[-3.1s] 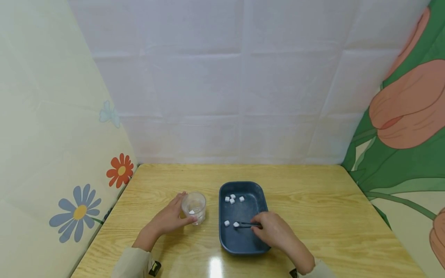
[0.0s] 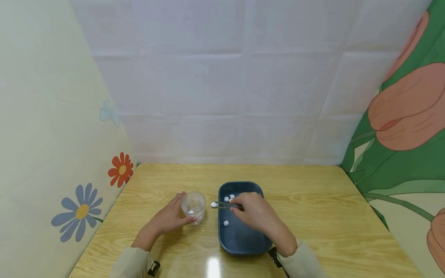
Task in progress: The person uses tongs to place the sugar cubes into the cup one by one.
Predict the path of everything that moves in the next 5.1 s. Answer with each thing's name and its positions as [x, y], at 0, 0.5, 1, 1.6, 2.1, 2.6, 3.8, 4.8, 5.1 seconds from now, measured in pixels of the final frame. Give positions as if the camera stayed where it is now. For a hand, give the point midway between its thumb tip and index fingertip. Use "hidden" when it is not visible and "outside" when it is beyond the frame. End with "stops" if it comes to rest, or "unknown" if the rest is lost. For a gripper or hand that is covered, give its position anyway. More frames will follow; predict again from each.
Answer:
metal tongs: [226, 205] [221, 204] [218, 203] [213, 202] [209, 203] [207, 205] [205, 204] stops
white sugar cube: [213, 205] [208, 203] [205, 203] [201, 202] [197, 204] [196, 205] [194, 205] stops
right hand: [231, 210] [226, 208] [222, 207] [218, 208] [213, 208] [211, 209] [209, 209] stops

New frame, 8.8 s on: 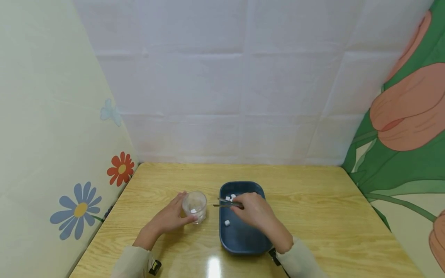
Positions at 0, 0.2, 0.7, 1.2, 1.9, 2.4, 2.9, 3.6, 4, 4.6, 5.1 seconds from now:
metal tongs: [228, 203] [230, 204] [234, 206] [238, 208] [239, 212] [239, 215] [240, 218] [239, 220] [239, 221] [239, 221] [239, 215]
right hand: [232, 208] [233, 209] [238, 211] [243, 213] [244, 217] [245, 221] [244, 224] [243, 226] [243, 226] [243, 225] [244, 219]

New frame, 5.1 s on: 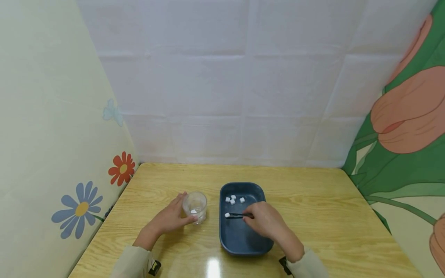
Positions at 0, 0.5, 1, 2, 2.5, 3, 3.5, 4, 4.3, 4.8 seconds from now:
metal tongs: [239, 215] [239, 211] [236, 204] [227, 199] [220, 199] [213, 200] [209, 202] [206, 204] [204, 204] [201, 205]
white sugar cube: [227, 215] [227, 209] [223, 202] [214, 198] [207, 198] [201, 200] [197, 202] [196, 204] [194, 205] [191, 206]
right hand: [244, 220] [244, 215] [241, 208] [232, 202] [224, 202] [217, 205] [214, 207] [212, 209] [209, 208] [206, 209]

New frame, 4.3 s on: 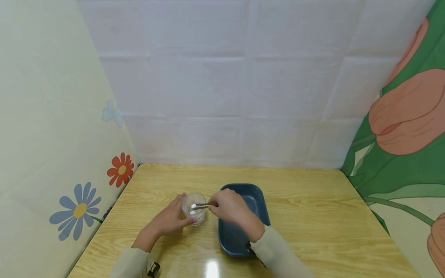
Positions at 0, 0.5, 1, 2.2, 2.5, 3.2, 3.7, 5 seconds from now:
metal tongs: [204, 205] [200, 206] [198, 207] [201, 203] [209, 196] [223, 190] [231, 191] [248, 197]
right hand: [209, 209] [205, 210] [204, 211] [206, 209] [211, 201] [226, 194] [236, 195] [253, 202]

